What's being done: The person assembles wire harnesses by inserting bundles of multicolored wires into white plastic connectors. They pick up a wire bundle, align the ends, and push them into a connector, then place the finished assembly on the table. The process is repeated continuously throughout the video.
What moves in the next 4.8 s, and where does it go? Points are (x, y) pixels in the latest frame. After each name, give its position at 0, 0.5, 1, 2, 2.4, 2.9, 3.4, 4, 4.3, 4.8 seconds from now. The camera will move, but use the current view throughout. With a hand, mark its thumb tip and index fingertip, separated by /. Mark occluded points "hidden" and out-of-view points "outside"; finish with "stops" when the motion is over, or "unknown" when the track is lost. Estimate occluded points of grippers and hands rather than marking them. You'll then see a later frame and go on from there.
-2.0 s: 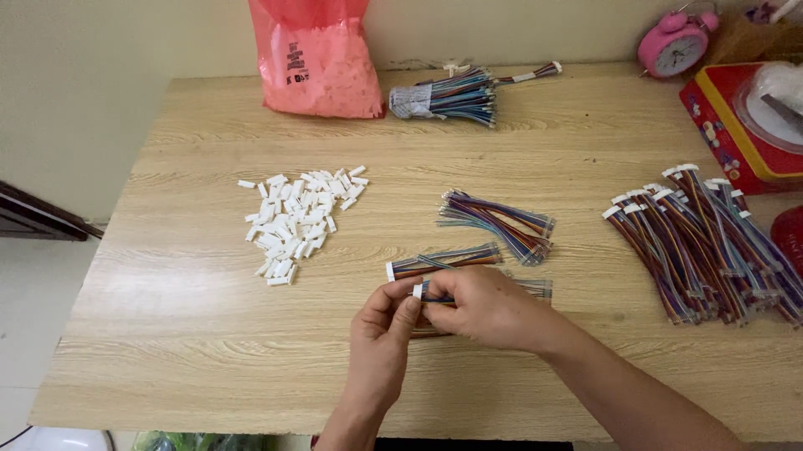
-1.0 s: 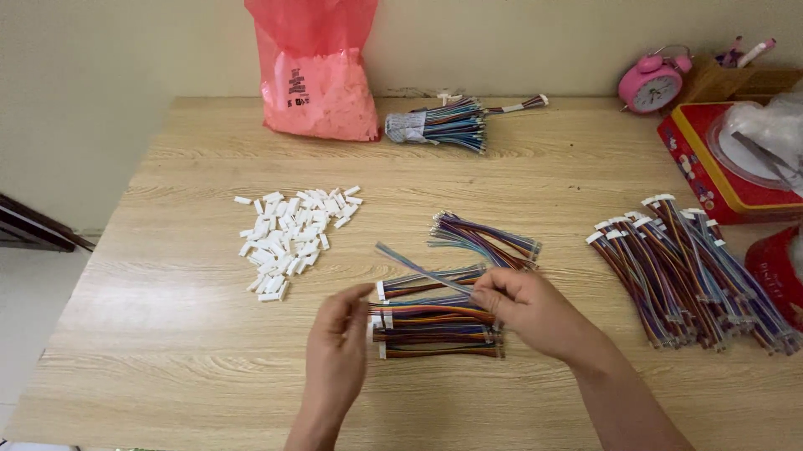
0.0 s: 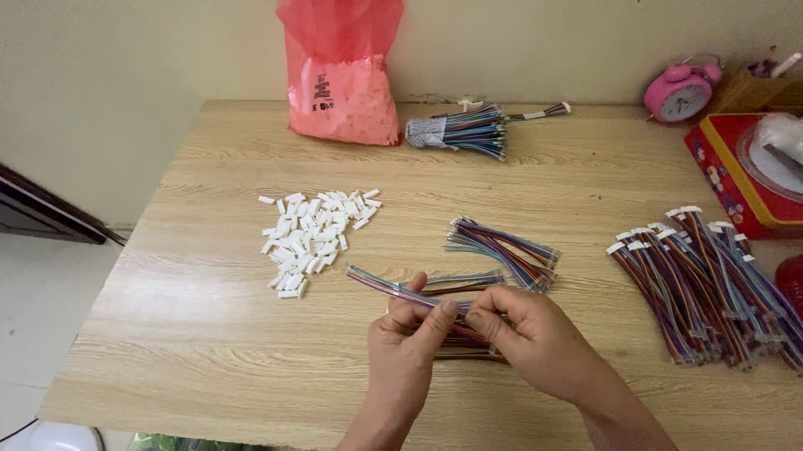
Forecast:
small bunch of loose blue and purple wires: (412, 296) (439, 307) (465, 313) (457, 315) stops
left hand: (452, 311)/(455, 322) (393, 294)/(397, 303) (428, 308)/(432, 321) (429, 313)/(436, 309) (430, 311)/(434, 310) (426, 302)/(436, 305) (419, 302)/(436, 307) (428, 305)/(442, 308) stops
right hand: (471, 316)/(479, 331) (499, 322)/(500, 335) (448, 324)/(445, 310) (455, 318)/(459, 325) (453, 317)/(457, 321) (456, 319)/(460, 324) (457, 319)/(463, 326) (452, 316)/(451, 321) (450, 317)/(444, 325) (457, 317)/(460, 325)

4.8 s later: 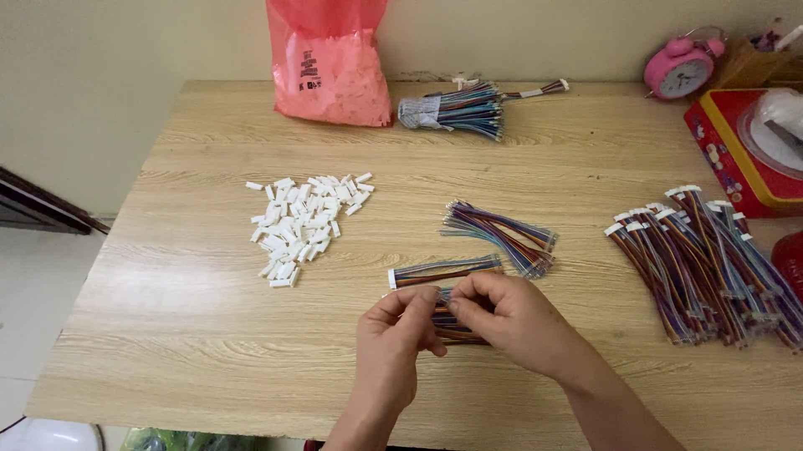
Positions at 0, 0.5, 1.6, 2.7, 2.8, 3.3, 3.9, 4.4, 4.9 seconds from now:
small bunch of loose blue and purple wires: (452, 299) (448, 300) (450, 299) (480, 300) (481, 299) (484, 301) (475, 314) stops
multicolored wire harness with white connector: (457, 341) (457, 341) (457, 341) (457, 341) (474, 333) (474, 336) (455, 331) (455, 327) (453, 325)
left hand: (424, 291)/(438, 296) (427, 297)/(436, 306) (423, 295)/(438, 307) (398, 307)/(398, 292) (409, 318)/(418, 314) (420, 322)/(429, 328) (410, 307)/(425, 315) stops
right hand: (455, 304)/(457, 312) (447, 306)/(444, 311) (448, 304)/(451, 311) (456, 299)/(459, 310) (456, 299)/(455, 310) (455, 300)/(457, 310) (444, 320)/(456, 328) stops

